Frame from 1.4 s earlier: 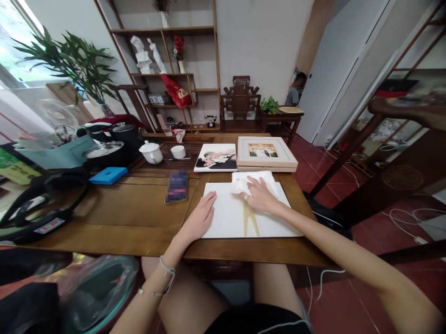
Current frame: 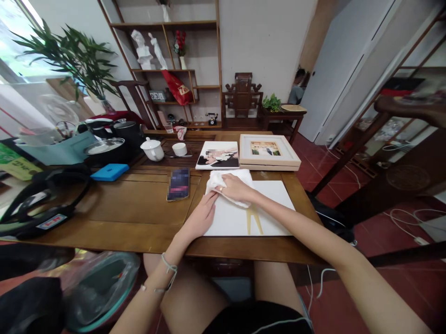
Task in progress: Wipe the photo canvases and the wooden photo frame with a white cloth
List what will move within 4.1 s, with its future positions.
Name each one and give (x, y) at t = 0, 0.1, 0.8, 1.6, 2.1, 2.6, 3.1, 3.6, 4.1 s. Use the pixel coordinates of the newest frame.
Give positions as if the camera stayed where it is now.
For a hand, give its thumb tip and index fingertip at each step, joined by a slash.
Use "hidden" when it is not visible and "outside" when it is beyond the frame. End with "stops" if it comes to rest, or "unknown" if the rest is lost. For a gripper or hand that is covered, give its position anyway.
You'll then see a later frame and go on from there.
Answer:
white cloth: (229, 186) (227, 184) (279, 196) (274, 217) (269, 210) (265, 203) (282, 210) (279, 188) (290, 222)
right hand: (215, 185)/(217, 184) (214, 187)/(215, 182) (269, 217)/(260, 200) (265, 229)/(253, 207) unknown

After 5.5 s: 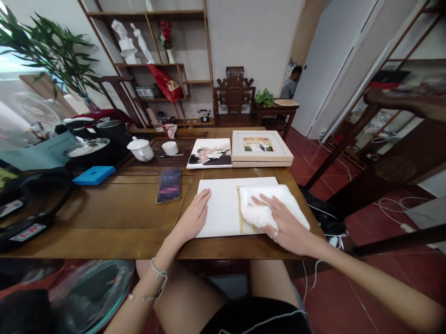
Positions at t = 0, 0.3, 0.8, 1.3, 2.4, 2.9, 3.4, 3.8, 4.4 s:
white cloth: (269, 207) (260, 204) (265, 230) (251, 186) (242, 188) (257, 185) (231, 209) (222, 186) (270, 183)
right hand: (259, 231)/(247, 207) (248, 218)/(241, 201) (252, 260)/(239, 229) (233, 185)/(231, 183) (226, 193)/(228, 187) (237, 190)/(239, 185) (214, 231)/(214, 208) (204, 183)/(211, 187) (256, 183)/(254, 179)

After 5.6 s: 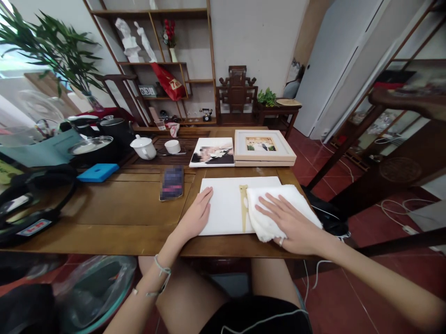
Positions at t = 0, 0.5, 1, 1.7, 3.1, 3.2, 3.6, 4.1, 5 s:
white cloth: (279, 212) (272, 184) (270, 192) (270, 211) (278, 197) (281, 213) (277, 197) (256, 215) (234, 221)
right hand: (276, 231)/(256, 205) (262, 202)/(251, 180) (258, 202)/(249, 181) (260, 226)/(245, 199) (270, 220)/(255, 198) (276, 241)/(257, 214) (265, 205)/(255, 187) (248, 254)/(232, 224) (218, 252)/(212, 222)

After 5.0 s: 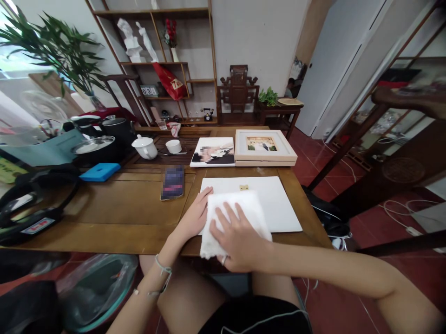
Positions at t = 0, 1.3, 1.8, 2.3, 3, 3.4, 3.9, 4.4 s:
white cloth: (234, 221) (272, 185) (218, 181) (240, 179) (238, 187) (240, 211) (258, 199) (270, 183)
right hand: (218, 251)/(212, 222) (260, 186)/(257, 181) (204, 184)/(207, 187) (223, 190)/(223, 184) (218, 205)/(219, 188) (227, 230)/(221, 212) (248, 222)/(235, 199) (257, 193)/(253, 175)

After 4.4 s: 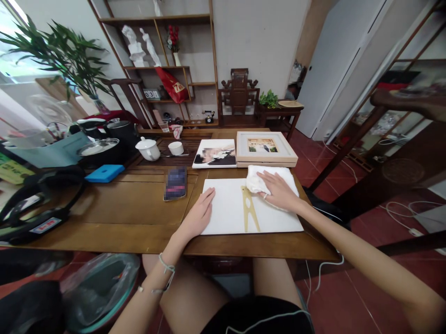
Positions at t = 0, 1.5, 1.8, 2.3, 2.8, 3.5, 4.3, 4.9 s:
white cloth: (271, 184) (271, 191) (272, 191) (271, 195) (275, 215) (271, 187) (258, 194) (252, 185)
right hand: (259, 193)/(254, 176) (258, 195)/(249, 179) (258, 210)/(250, 185) (260, 201)/(249, 185) (264, 232)/(251, 204) (261, 202)/(252, 183) (243, 213)/(235, 195) (237, 192)/(234, 180)

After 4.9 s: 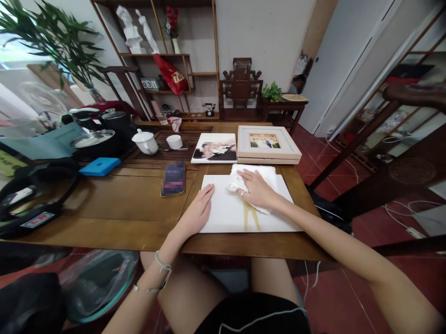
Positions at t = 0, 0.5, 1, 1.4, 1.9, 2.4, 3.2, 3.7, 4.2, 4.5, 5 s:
white cloth: (253, 183) (238, 236) (236, 198) (235, 211) (226, 178) (284, 181) (276, 185) (280, 216) (269, 183) (265, 210) (272, 183)
right hand: (237, 190)/(234, 177) (222, 267)/(211, 228) (217, 224)/(216, 197) (217, 226)/(216, 204) (211, 177)/(214, 174) (271, 181)/(268, 174) (264, 197)/(255, 178) (265, 224)/(251, 203) (251, 188)/(247, 175) (256, 234)/(237, 208) (253, 192)/(250, 175)

